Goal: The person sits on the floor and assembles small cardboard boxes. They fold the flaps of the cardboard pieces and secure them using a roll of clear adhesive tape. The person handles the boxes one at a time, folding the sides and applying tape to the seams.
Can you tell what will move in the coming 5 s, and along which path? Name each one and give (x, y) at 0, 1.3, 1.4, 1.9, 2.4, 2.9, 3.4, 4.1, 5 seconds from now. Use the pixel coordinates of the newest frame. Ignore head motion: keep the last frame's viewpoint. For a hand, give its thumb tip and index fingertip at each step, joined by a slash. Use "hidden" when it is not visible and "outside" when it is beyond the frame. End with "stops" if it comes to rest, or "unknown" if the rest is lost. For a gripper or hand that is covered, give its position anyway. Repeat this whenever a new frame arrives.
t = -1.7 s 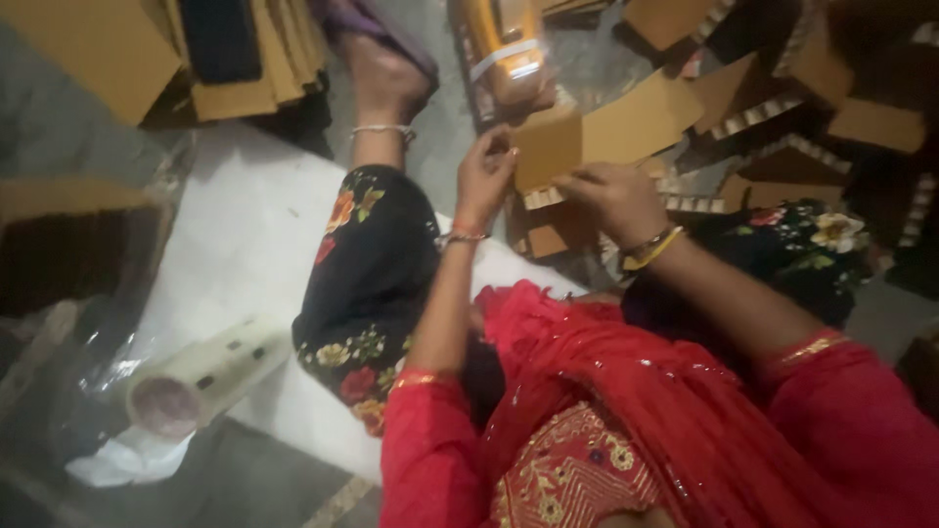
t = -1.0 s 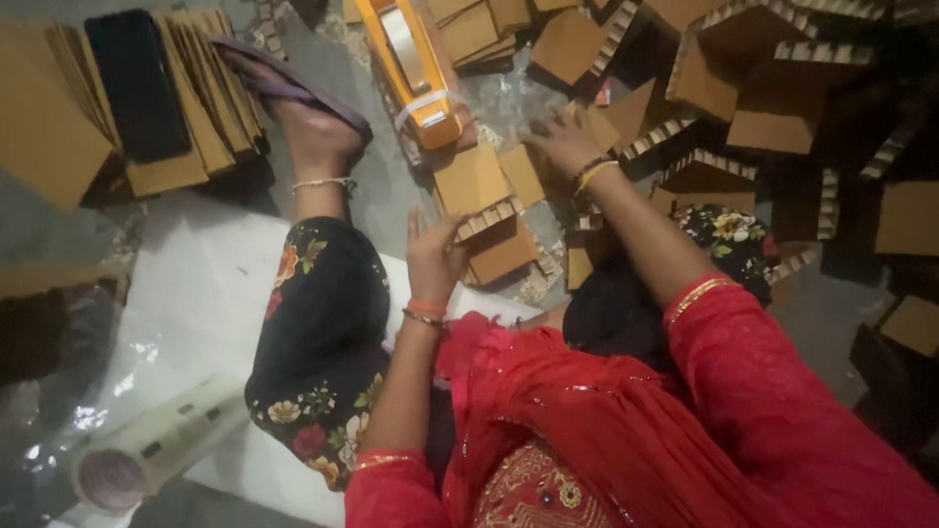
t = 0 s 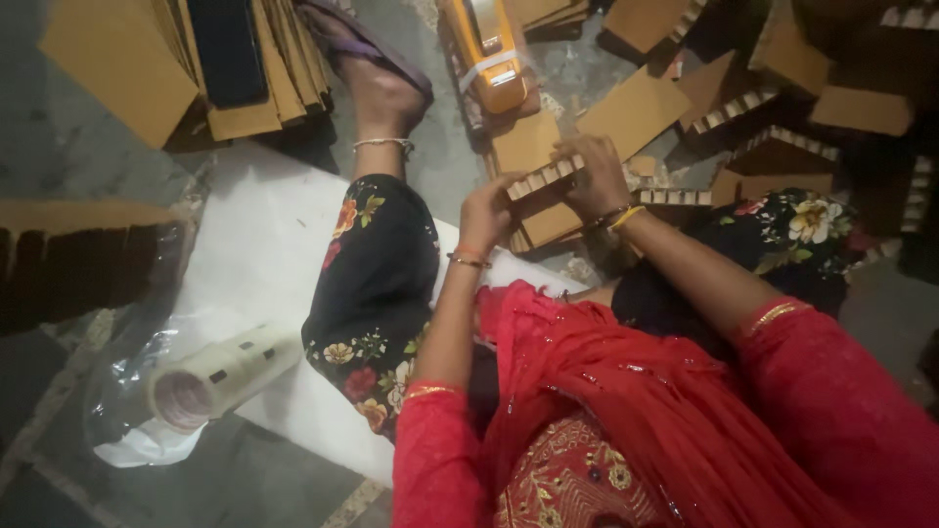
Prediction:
honeycomb cardboard corner piece: (546, 198) (538, 176) (540, 173) (551, 192) (506, 167) (540, 196) (541, 174) (545, 173) (549, 178)
flat brown cardboard sheet: (549, 197) (540, 183) (543, 183) (550, 203) (522, 174) (542, 209) (542, 189) (545, 186) (550, 190)
left hand: (505, 208)/(523, 173) (525, 178)/(511, 162) (525, 178)/(512, 165) (513, 193)/(517, 167) (480, 184)/(461, 168) (520, 213)/(493, 157) (518, 186)/(517, 153) (515, 175)/(525, 142) (529, 180)/(517, 139)
right hand: (559, 181)/(558, 156) (542, 160)/(574, 158) (543, 168)/(563, 126) (554, 150)/(556, 151) (547, 209)/(532, 168) (560, 183)/(547, 163) (517, 75)/(532, 86) (541, 123)/(539, 107) (554, 160)/(549, 132)

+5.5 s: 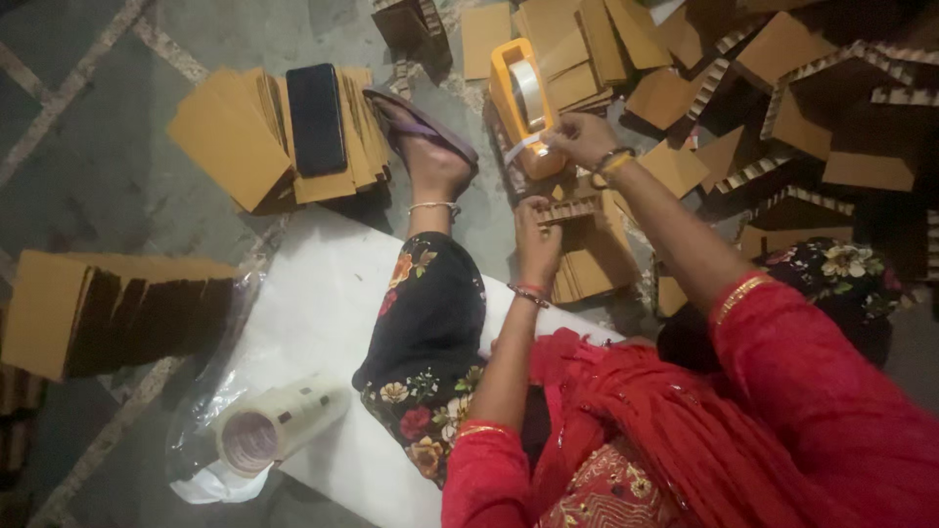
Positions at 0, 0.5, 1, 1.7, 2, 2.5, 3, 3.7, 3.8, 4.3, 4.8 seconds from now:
honeycomb cardboard corner piece: (572, 230) (572, 221) (578, 226) (650, 270) (585, 51) hidden hidden hidden hidden hidden hidden
flat brown cardboard sheet: (575, 239) (576, 231) (580, 235) (650, 281) (563, 75) hidden hidden hidden hidden hidden hidden
honeycomb cardboard corner piece: (811, 94) (811, 94) (811, 94) (811, 94) (811, 94) (880, 91) (592, 266) (593, 265) (594, 263) (579, 252) (572, 244)
flat brown cardboard sheet: (672, 169) (672, 169) (672, 169) (672, 169) (672, 169) (672, 169) (672, 169) (672, 169) (672, 169) (655, 181) (651, 184)
left hand: (552, 228)/(544, 205) (551, 221)/(547, 195) (554, 226)/(555, 200) (603, 253)/(614, 235) (576, 249)/(568, 234) (591, 277)/(567, 223) (535, 227)/(511, 198) (561, 270)/(571, 238) (562, 267)/(572, 235) (547, 258)/(555, 225) (552, 244)/(551, 216)
right hand: (544, 136)/(555, 139) (579, 214)/(593, 215) (553, 179)/(566, 177) (675, 273)/(668, 229) (679, 88)/(697, 43) (828, 108)/(837, 96) (611, 247)/(600, 234) (624, 205)/(622, 190) (614, 194)/(612, 189) (652, 206)/(630, 165) (651, 205)/(648, 182)

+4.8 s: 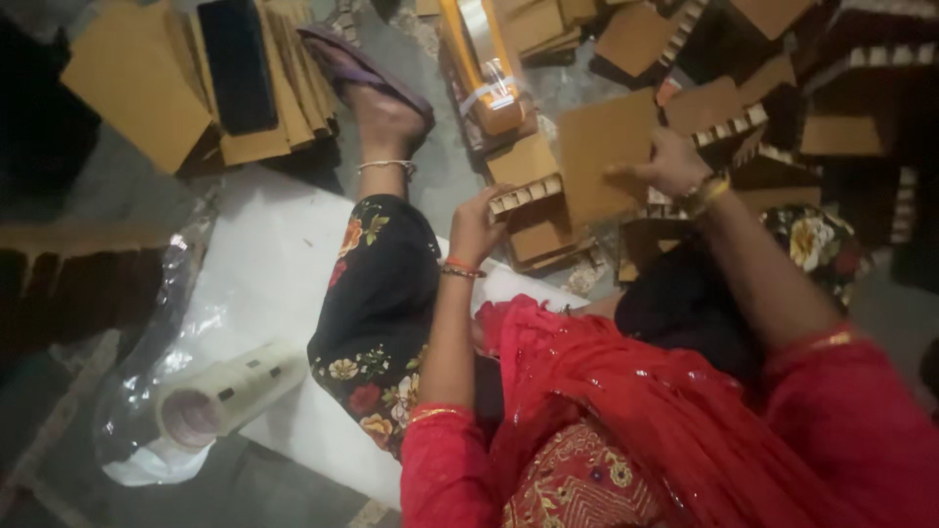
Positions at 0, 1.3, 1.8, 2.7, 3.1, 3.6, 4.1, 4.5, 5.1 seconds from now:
honeycomb cardboard corner piece: (533, 214) (551, 205) (538, 185) (552, 193) (599, 251) (543, 207) (550, 212) (533, 185) (539, 196)
flat brown cardboard sheet: (609, 155) (553, 223) (541, 200) (554, 208) (599, 249) (572, 217) (554, 237) (533, 204) (539, 218)
left hand: (512, 214)/(511, 185) (533, 218)/(522, 185) (523, 189)/(508, 163) (532, 203)/(515, 171) (550, 257)/(579, 242) (523, 210)/(501, 192) (533, 208)/(520, 176) (520, 188)/(506, 158) (512, 187)/(511, 153)
right hand: (614, 173)/(613, 148) (548, 218)/(530, 195) (520, 90)/(525, 95) (539, 137)/(547, 107) (591, 226)/(577, 197) (565, 212)/(569, 176) (548, 188)/(542, 163) (524, 100)/(530, 102) (534, 159)/(533, 132)

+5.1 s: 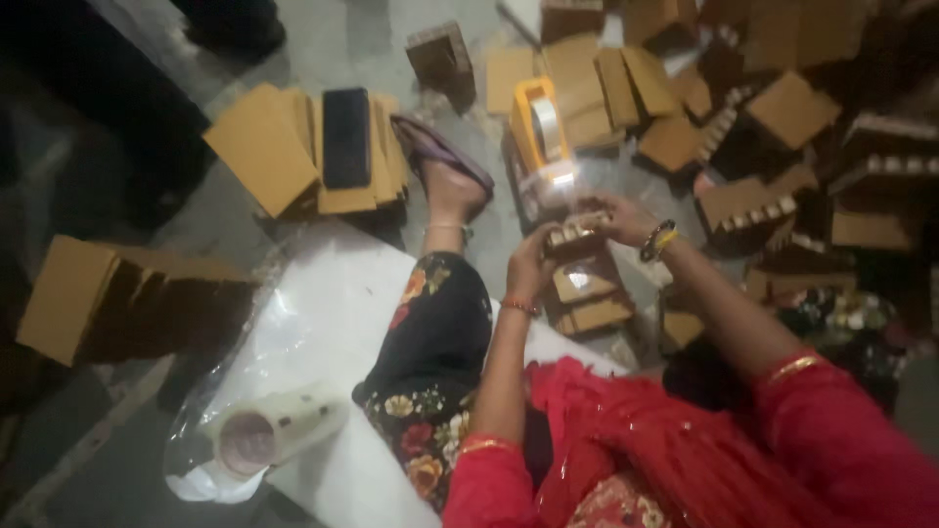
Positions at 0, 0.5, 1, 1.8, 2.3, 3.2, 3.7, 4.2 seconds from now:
honeycomb cardboard corner piece: (580, 252) (594, 255) (581, 249) (585, 244) (593, 243) (636, 301) hidden hidden
flat brown cardboard sheet: (582, 267) (593, 276) (587, 264) (590, 258) (597, 255) (634, 315) hidden hidden
stack of cardboard sheets: (605, 88) (605, 88) (605, 88) (605, 88) (605, 88) (605, 88) (605, 88) (614, 55)
left hand: (553, 244)/(556, 213) (576, 259)/(591, 248) (570, 251)/(548, 212) (572, 233)/(557, 216) (575, 238)/(566, 215) (595, 301)/(593, 279) (595, 273)/(595, 254) (594, 267)/(591, 233)
right hand: (576, 220)/(576, 198) (600, 228)/(604, 203) (592, 238)/(596, 213) (599, 232)/(595, 238) (592, 198)/(590, 189) (658, 296)/(654, 261) (645, 66)/(654, 54) (650, 99)/(660, 50)

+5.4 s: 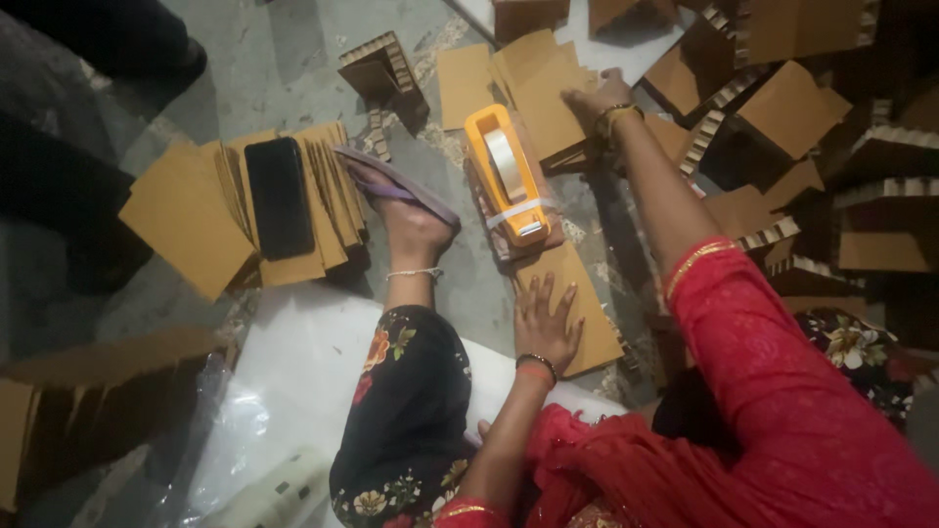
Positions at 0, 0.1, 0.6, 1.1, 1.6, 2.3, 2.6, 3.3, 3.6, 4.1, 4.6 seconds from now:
stack of cardboard sheets: (552, 100) (545, 91) (625, 204) (672, 215) (652, 229) (642, 258) (628, 265) stops
flat brown cardboard sheet: (465, 84) (465, 84) (465, 84) (465, 84) (465, 84) (465, 84) (465, 84) (423, 42) (515, 187) (646, 270) (646, 270)
honeycomb cardboard corner piece: (679, 144) (679, 144) (679, 144) (679, 144) (679, 144) (679, 144) (679, 144) (679, 144) (679, 144) (667, 161) (676, 167)
left hand: (580, 320)/(573, 286) (580, 319)/(573, 285) (580, 328)/(574, 292) (588, 327)/(582, 293) (589, 326)/(582, 292) (568, 310)/(561, 291) (439, 160)/(438, 157) (436, 84)/(430, 82) (513, 233)/(510, 244) (565, 318)/(550, 302) (539, 297)/(521, 279)
right hand: (563, 95)/(592, 87) (546, 96)/(566, 90) (635, 218)/(647, 160) (655, 225)/(706, 161) (634, 230)/(637, 191) (650, 236)/(669, 192) (600, 248)/(599, 213) (603, 251)/(603, 216) (621, 228)/(625, 197) (683, 193)/(698, 146) (713, 181)/(743, 153)

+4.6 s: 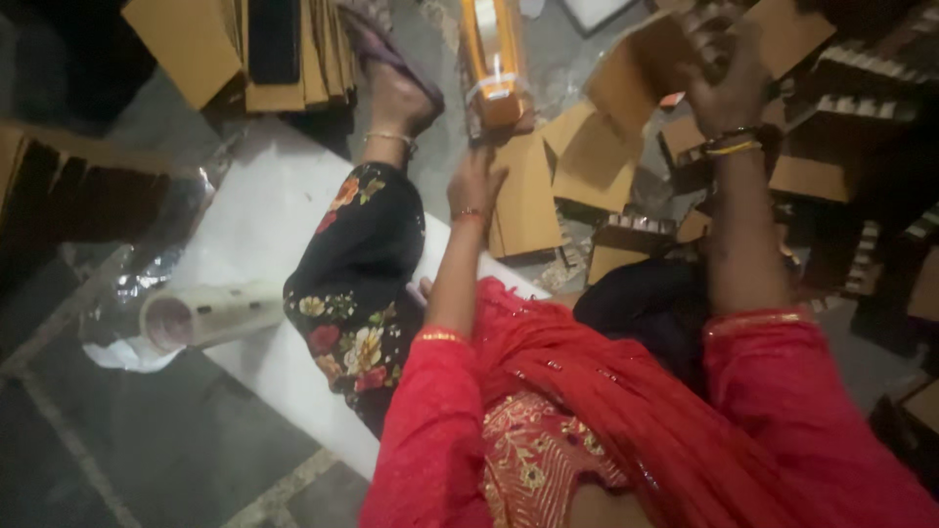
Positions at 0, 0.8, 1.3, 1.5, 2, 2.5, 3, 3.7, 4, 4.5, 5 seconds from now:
flat brown cardboard sheet: (599, 158) (599, 158) (599, 158) (602, 147) (617, 141) (538, 211) (534, 210) (530, 194) stops
honeycomb cardboard corner piece: (660, 66) (528, 206) (531, 207) (529, 212) (530, 208) (532, 208) (533, 202) (536, 178) (532, 174) (542, 167) (535, 170)
left hand: (508, 174)/(495, 152) (511, 163)/(500, 132) (500, 208)/(511, 180) (500, 207)/(509, 184) (495, 205)/(511, 183) (505, 202)/(514, 181) (517, 205)/(523, 178) (494, 178)/(514, 151) (503, 161)/(521, 137) (508, 173)/(524, 141) (506, 160)/(525, 138)
right hand: (685, 64)/(717, 38) (540, 188)/(522, 177) (554, 179)/(554, 146) (595, 166)/(613, 108) (615, 143)/(655, 90) (530, 204)/(532, 178) (532, 209)/(549, 168) (531, 167)/(536, 149) (521, 70)/(535, 72) (557, 176)/(566, 184) (533, 108)/(540, 107)

